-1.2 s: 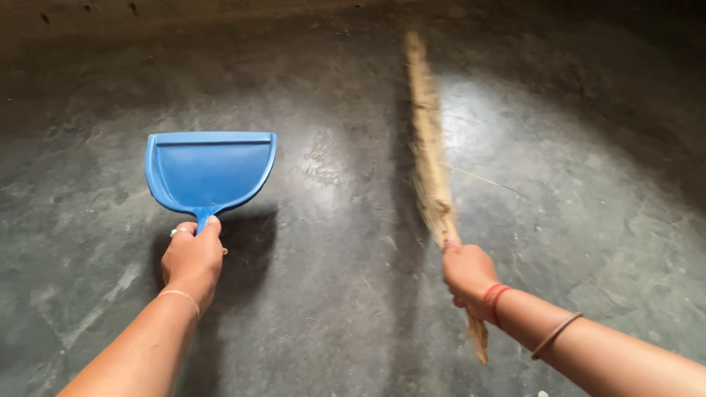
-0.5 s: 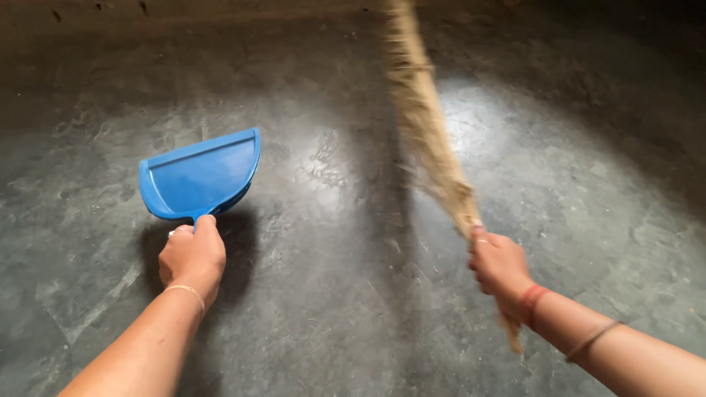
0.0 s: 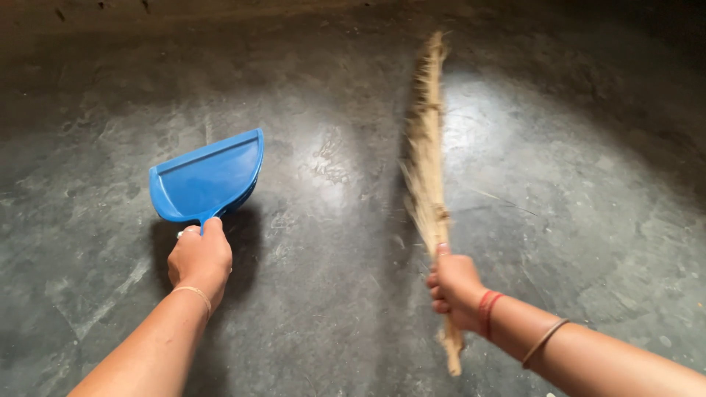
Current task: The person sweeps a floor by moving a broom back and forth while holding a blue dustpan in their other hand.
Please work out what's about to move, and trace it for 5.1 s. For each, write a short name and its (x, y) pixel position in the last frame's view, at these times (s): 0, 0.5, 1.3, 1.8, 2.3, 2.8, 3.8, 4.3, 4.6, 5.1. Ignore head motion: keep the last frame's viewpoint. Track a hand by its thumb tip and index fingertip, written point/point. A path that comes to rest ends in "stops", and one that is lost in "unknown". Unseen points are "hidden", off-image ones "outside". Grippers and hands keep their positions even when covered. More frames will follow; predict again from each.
blue plastic dustpan: (207, 179) (191, 172) (219, 179) (209, 182) (226, 179) (204, 182) (221, 181) (213, 191) (209, 180) (222, 182)
straw hand broom: (430, 190) (335, 164) (445, 183) (348, 162) (489, 165) (400, 187) (490, 187) (357, 168) (413, 143) (462, 185)
left hand: (211, 222)/(218, 243) (199, 217)/(194, 226) (211, 222)/(206, 232) (205, 224)/(198, 236) (220, 222)/(209, 227) (204, 223)/(195, 233) (206, 221)/(208, 238) (204, 225)/(203, 246) (203, 217)/(199, 237) (206, 219)/(214, 242)
right hand: (443, 244)/(434, 270) (401, 214)/(406, 245) (449, 234)/(434, 259) (401, 202)/(400, 230) (482, 231)/(462, 248) (421, 237)/(414, 260) (478, 238)/(457, 255) (398, 207)/(398, 235) (443, 195)/(433, 220) (451, 232)/(433, 249)

